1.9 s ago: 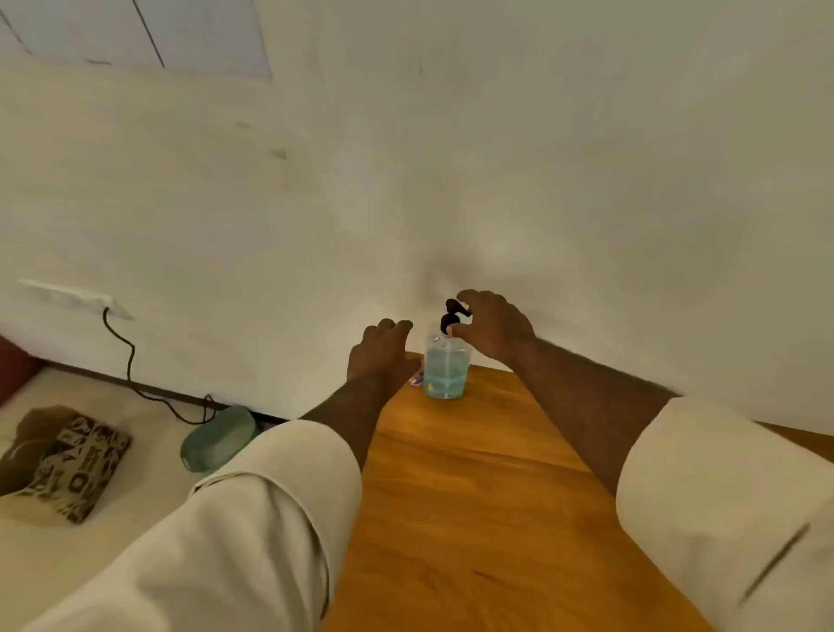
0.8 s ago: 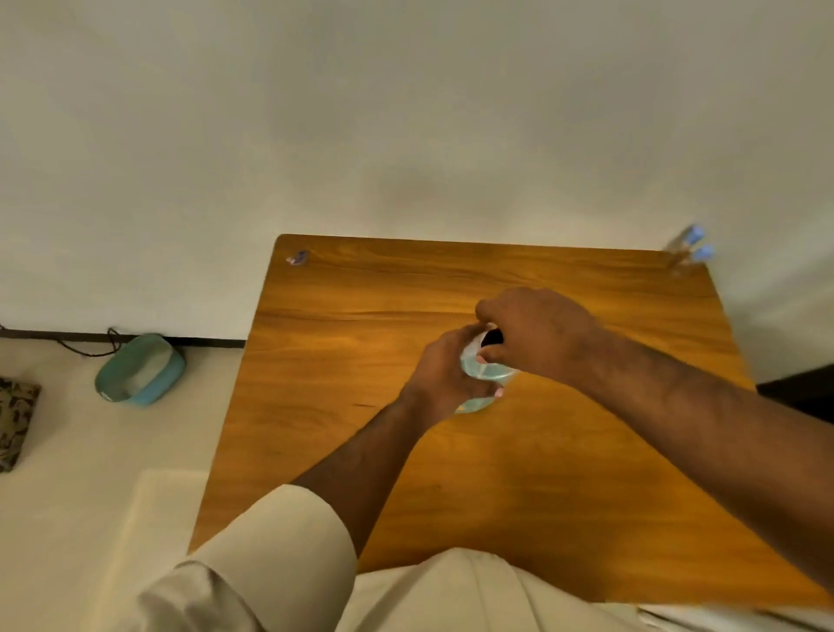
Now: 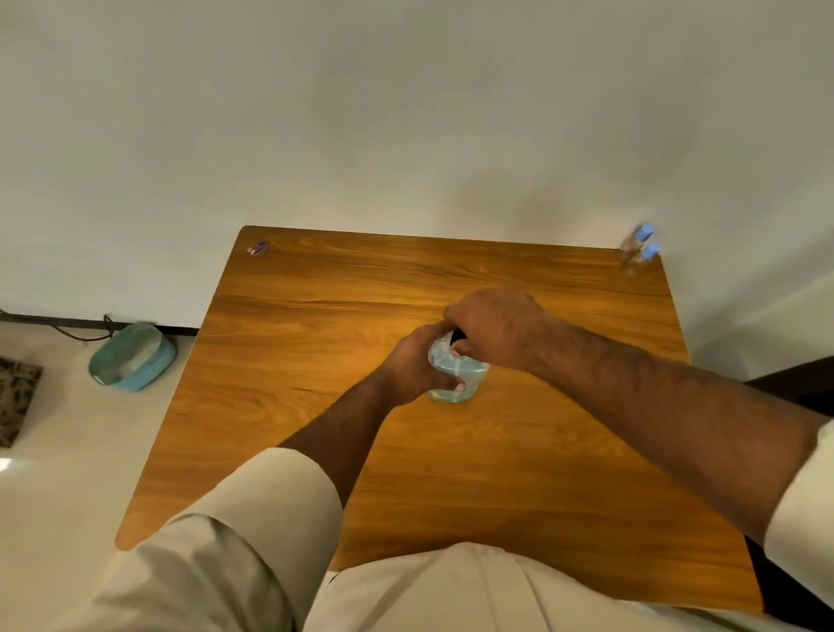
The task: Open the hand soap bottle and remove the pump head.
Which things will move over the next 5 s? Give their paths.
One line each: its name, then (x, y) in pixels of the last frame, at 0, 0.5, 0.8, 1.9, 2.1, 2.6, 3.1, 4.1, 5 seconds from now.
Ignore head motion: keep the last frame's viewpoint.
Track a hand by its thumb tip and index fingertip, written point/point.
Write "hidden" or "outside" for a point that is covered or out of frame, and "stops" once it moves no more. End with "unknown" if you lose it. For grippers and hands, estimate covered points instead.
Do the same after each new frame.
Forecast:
clear hand soap bottle: (457, 369) (455, 369) (453, 369) (454, 368) (456, 365) (456, 366) (456, 368) (455, 370) (436, 364)
black pump head with white tube: (459, 337) (460, 336) (462, 326) (467, 318) (473, 291) (485, 249) (478, 255) (489, 277) (318, 359)
left hand: (461, 389)/(465, 339) (459, 392)/(462, 333) (458, 391)/(460, 330) (460, 389)/(460, 328) (458, 389)/(457, 328) (458, 391)/(461, 329) (460, 390)/(461, 328) (458, 391)/(460, 324) (304, 423)/(274, 357)
right hand: (451, 343)/(450, 326) (456, 347)/(442, 324) (444, 345)/(453, 319) (444, 335)/(451, 306) (445, 312)/(448, 284) (465, 265)/(467, 235) (453, 275)/(456, 246) (464, 290)/(475, 252) (323, 369)/(311, 369)

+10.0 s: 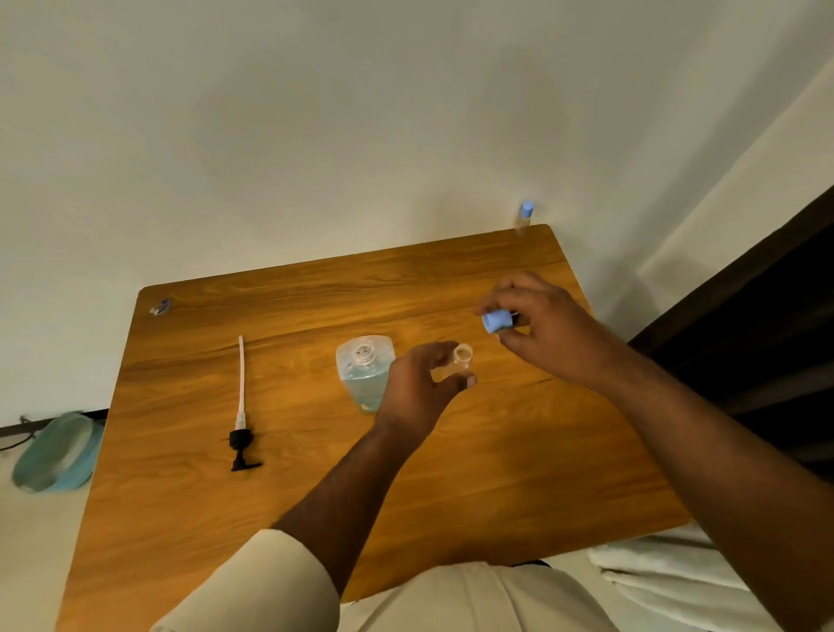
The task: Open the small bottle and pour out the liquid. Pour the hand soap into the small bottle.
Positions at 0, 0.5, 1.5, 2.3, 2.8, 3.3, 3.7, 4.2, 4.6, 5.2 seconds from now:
small clear bottle: (460, 361) (447, 378) stops
small blue cap: (496, 321) (486, 373) stops
small clear bottle: (521, 224) (521, 224) (521, 224) (521, 228) (501, 277) (476, 345) (461, 367) (450, 391) (451, 409) (447, 415)
small blue cap: (526, 208) (526, 208) (526, 208) (525, 220) (510, 256) (485, 336) (471, 373) (511, 378) (501, 396) (493, 397)
left hand: (475, 375)/(459, 343) (458, 389)/(452, 368) (511, 298)/(491, 260) (489, 293)/(474, 269) (517, 294)/(502, 262) (484, 362)/(479, 330) (477, 394)/(467, 363) (465, 411)/(452, 382) (460, 422)/(456, 399) (460, 423)/(455, 403)
right hand: (497, 330)/(474, 306) (488, 379)/(480, 363) (534, 303)/(532, 276) (527, 216)/(525, 212) (497, 260)/(506, 256) (472, 337)/(472, 296) (464, 378)/(463, 363) (501, 384)/(503, 359) (498, 404)/(494, 386) (490, 420)/(492, 386)

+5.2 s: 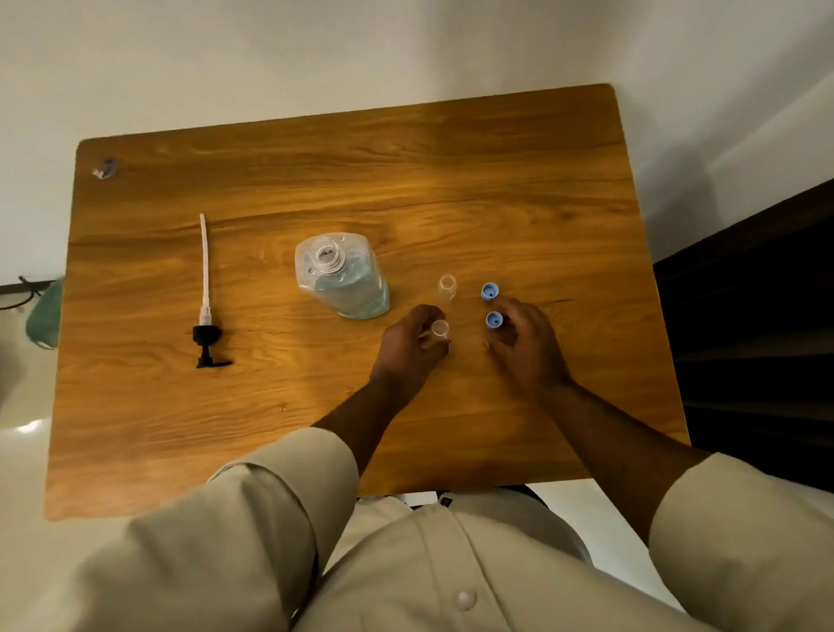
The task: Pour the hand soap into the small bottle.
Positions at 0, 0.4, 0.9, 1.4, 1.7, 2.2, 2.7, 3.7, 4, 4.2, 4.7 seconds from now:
clear hand soap bottle: (343, 275) (343, 275) (349, 276) (310, 211) (287, 73) outside outside outside outside outside outside
small clear bottle: (438, 332) (312, 341) (163, 351) (36, 324) outside outside outside outside outside outside outside
small blue cap: (494, 319) (477, 336) (446, 366) stops
left hand: (450, 346)/(446, 323) (359, 350)/(346, 305) (254, 338)/(234, 286) (208, 302)/(140, 231) (169, 264)/outside (145, 238)/outside (152, 231)/(8, 50) (142, 228)/outside (149, 231)/(5, 31) (156, 229)/(62, 47) (145, 223)/outside
right hand: (487, 342)/(495, 304) (390, 322)/(405, 280) (311, 316)/(343, 236) (266, 271)/(237, 156) (259, 162)/outside (254, 114)/outside (274, 78)/outside (277, 36)/outside (288, 36)/outside (291, 35)/outside (285, 28)/outside

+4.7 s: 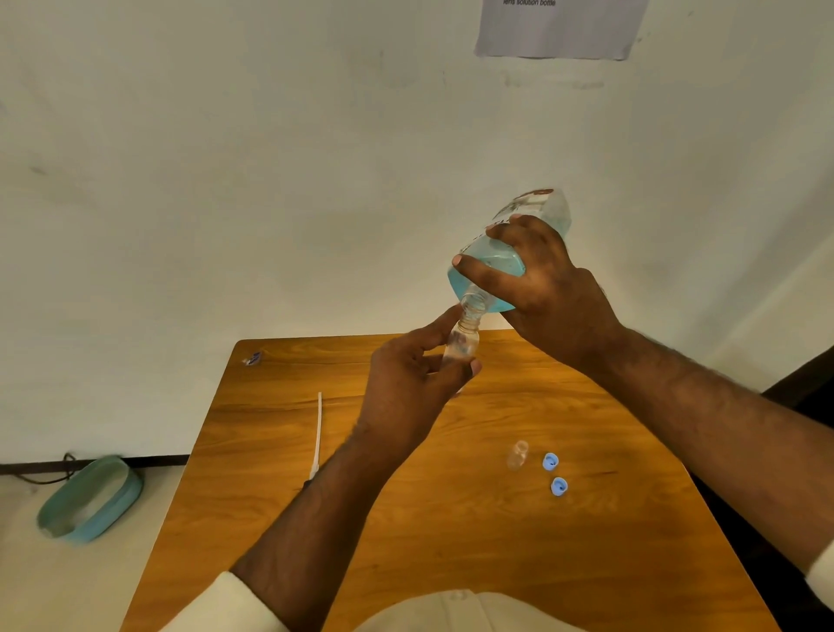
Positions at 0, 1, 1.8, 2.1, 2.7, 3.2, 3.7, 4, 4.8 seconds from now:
clear hand soap bottle: (507, 251) (500, 239) (498, 235) (498, 235) (497, 237) (496, 235) (487, 250) (468, 297) (442, 445)
small clear bottle: (461, 345) (454, 339) (452, 335) (453, 335) (452, 335) (451, 333) (447, 331) (437, 349) (429, 400)
left hand: (479, 358)/(466, 299) (473, 349)/(451, 285) (471, 347)/(451, 282) (471, 349)/(450, 284) (470, 349)/(450, 283) (470, 348)/(451, 281) (465, 344)/(444, 281) (454, 362)/(440, 307) (440, 417)/(427, 376)
right hand: (505, 297)/(469, 253) (500, 285)/(462, 239) (496, 282)/(460, 235) (496, 282)/(460, 236) (497, 283)/(459, 235) (498, 283)/(459, 235) (481, 292)/(456, 234) (457, 331)/(450, 262) (426, 465)/(436, 406)

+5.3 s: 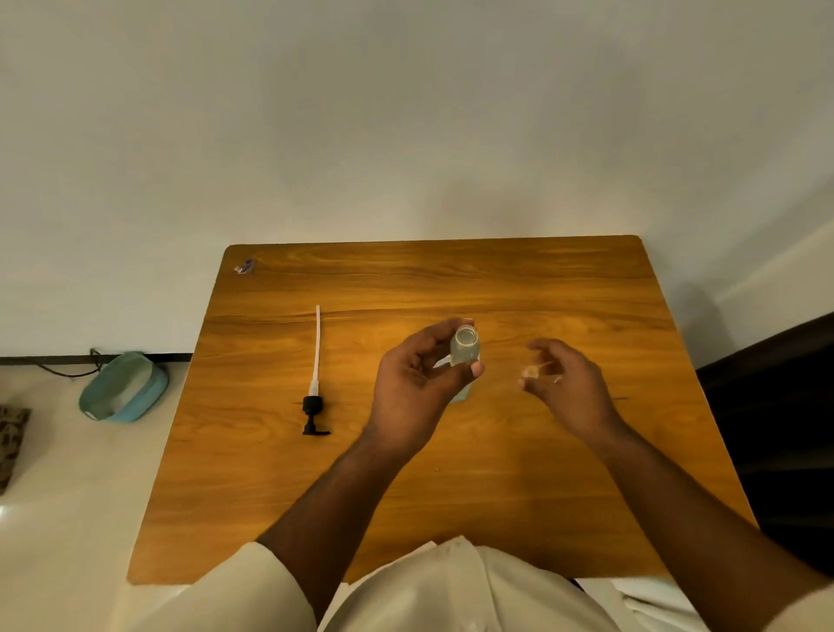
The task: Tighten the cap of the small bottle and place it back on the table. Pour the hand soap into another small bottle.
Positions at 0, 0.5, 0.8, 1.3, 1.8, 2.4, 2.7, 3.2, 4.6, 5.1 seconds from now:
small clear bottle: (464, 348) (539, 350) (565, 357) (599, 358) (596, 361) (591, 357) (589, 355) (596, 373) (596, 383) hidden
small blue cap: (570, 419) (572, 412) (596, 392) (737, 350) (712, 349) (705, 347) (666, 344) (700, 372) (629, 368) hidden
left hand: (474, 364)/(464, 322) (550, 371)/(534, 334) (578, 379)/(560, 344) (610, 373)/(602, 334) (611, 366)/(598, 327) (605, 365)/(606, 325) (606, 365)/(598, 321) (609, 394)/(617, 378) (546, 383)/(532, 366) (542, 391)/(535, 375)
right hand: (520, 383)/(530, 341) (566, 418)/(553, 408) (575, 405)/(566, 378) (645, 357)/(624, 330) (610, 368)/(637, 331) (617, 351)/(594, 331) (624, 358)/(592, 322) (616, 383)/(590, 350) (605, 393)/(606, 353) (551, 386)/(556, 345)

